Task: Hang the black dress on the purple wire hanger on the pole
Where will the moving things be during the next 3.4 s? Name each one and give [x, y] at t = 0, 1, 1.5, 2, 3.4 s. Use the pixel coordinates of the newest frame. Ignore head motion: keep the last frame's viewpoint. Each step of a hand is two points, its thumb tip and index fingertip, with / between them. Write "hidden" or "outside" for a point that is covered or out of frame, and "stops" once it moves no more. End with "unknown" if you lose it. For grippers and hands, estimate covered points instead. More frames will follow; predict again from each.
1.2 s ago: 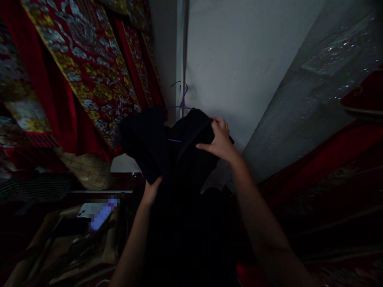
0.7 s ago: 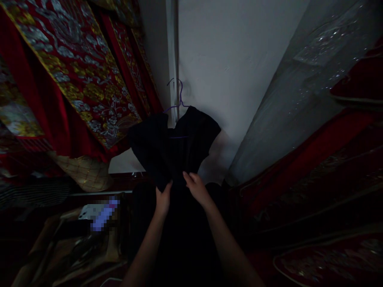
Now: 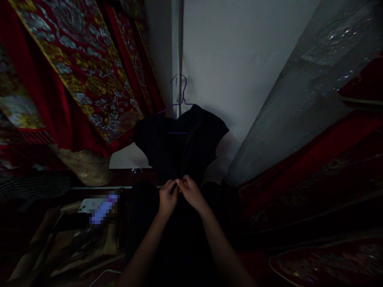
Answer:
black dress: [180, 169] [177, 163] [182, 163] [175, 176] [182, 170]
left hand: [178, 185]/[182, 184] [180, 175]/[183, 174] [182, 112]/[179, 115] [136, 153]/[138, 157] unknown
right hand: [177, 179]/[180, 185] [185, 112]/[183, 119] [181, 123]/[183, 130] [183, 159]/[182, 166] [208, 128]/[215, 135]

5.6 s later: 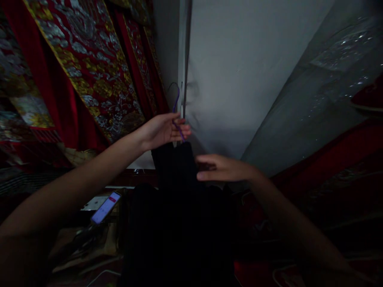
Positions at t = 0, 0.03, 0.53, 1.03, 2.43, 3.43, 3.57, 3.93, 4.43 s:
black dress: [177, 177] [177, 179] [173, 177] [182, 165] [184, 166] [181, 164] [181, 164] [183, 166] [169, 171]
purple wire hanger: [178, 126] [177, 131] [161, 128] [175, 121] stops
left hand: [182, 112]/[184, 126] [185, 118]/[185, 132] [161, 117]/[157, 119] [177, 148]/[182, 144] [185, 185]/[171, 166] [178, 179]/[180, 180] [179, 177]/[181, 177] [180, 125]/[183, 124] [133, 136]/[132, 140]
right hand: [201, 167]/[199, 164] [195, 180]/[194, 175] [209, 128]/[206, 137] [215, 104]/[211, 113] [186, 176]/[189, 180] [186, 118]/[189, 125] [183, 115]/[186, 124] [181, 121]/[183, 128] [177, 157]/[177, 162]

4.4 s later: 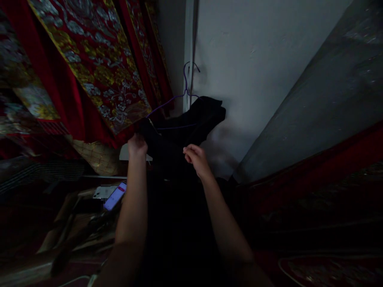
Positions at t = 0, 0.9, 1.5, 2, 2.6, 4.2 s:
black dress: [177, 163] [191, 185] [178, 164] [182, 171] [184, 176] [188, 178]
purple wire hanger: [184, 106] [184, 106] [184, 106] [184, 106] [191, 112] [200, 110]
left hand: [139, 129]/[138, 132] [190, 159]/[194, 158] [169, 137]/[169, 143] [153, 134]/[149, 136] [171, 111]/[171, 100] [165, 157]/[161, 159]
right hand: [184, 149]/[185, 155] [194, 150]/[192, 151] [194, 122]/[199, 129] [205, 128]/[213, 136] [202, 135]/[201, 138] [213, 130]/[212, 131]

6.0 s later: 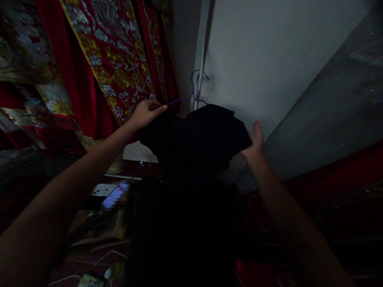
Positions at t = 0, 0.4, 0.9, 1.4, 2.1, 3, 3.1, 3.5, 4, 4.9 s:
black dress: [190, 163] [195, 165] [185, 188] [185, 180] [190, 165] [194, 162] [194, 162] [186, 163] [195, 159] [193, 163]
purple wire hanger: [191, 104] [167, 111] [198, 148] [206, 122] [202, 108] stops
left hand: [166, 107]/[162, 110] [169, 109]/[168, 110] [216, 134]/[213, 127] unknown
right hand: [253, 117]/[228, 122] [222, 127]/[204, 141] unknown

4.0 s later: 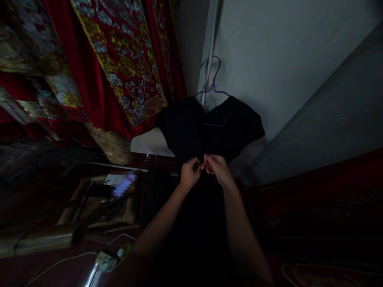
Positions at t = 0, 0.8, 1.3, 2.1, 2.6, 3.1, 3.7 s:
black dress: [202, 151] [201, 155] [191, 155] [195, 155] [200, 164] [194, 175] [202, 170]
left hand: [201, 165]/[201, 167] [207, 117]/[212, 116] [152, 110]/[156, 114] unknown
right hand: [204, 153]/[205, 160] [211, 110]/[210, 123] [201, 146]/[201, 153] [200, 151]/[200, 160] [207, 156]/[209, 163] [195, 155]/[197, 152] [202, 117]/[199, 113]

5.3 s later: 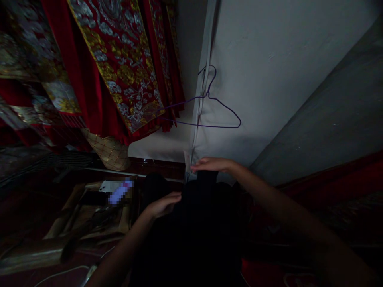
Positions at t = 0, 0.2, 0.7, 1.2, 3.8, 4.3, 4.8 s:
black dress: [199, 199] [197, 206] [186, 170] [197, 170] [203, 164] [199, 164] [219, 160]
purple wire hanger: [205, 110] [205, 110] [205, 110] [205, 110] [213, 98] [213, 100] [243, 74]
left hand: [183, 200]/[186, 200] [179, 199]/[181, 199] [161, 162]/[162, 164] [169, 123]/[176, 116] [179, 101]/[174, 112] [173, 104]/[172, 103] [192, 83]/[202, 93]

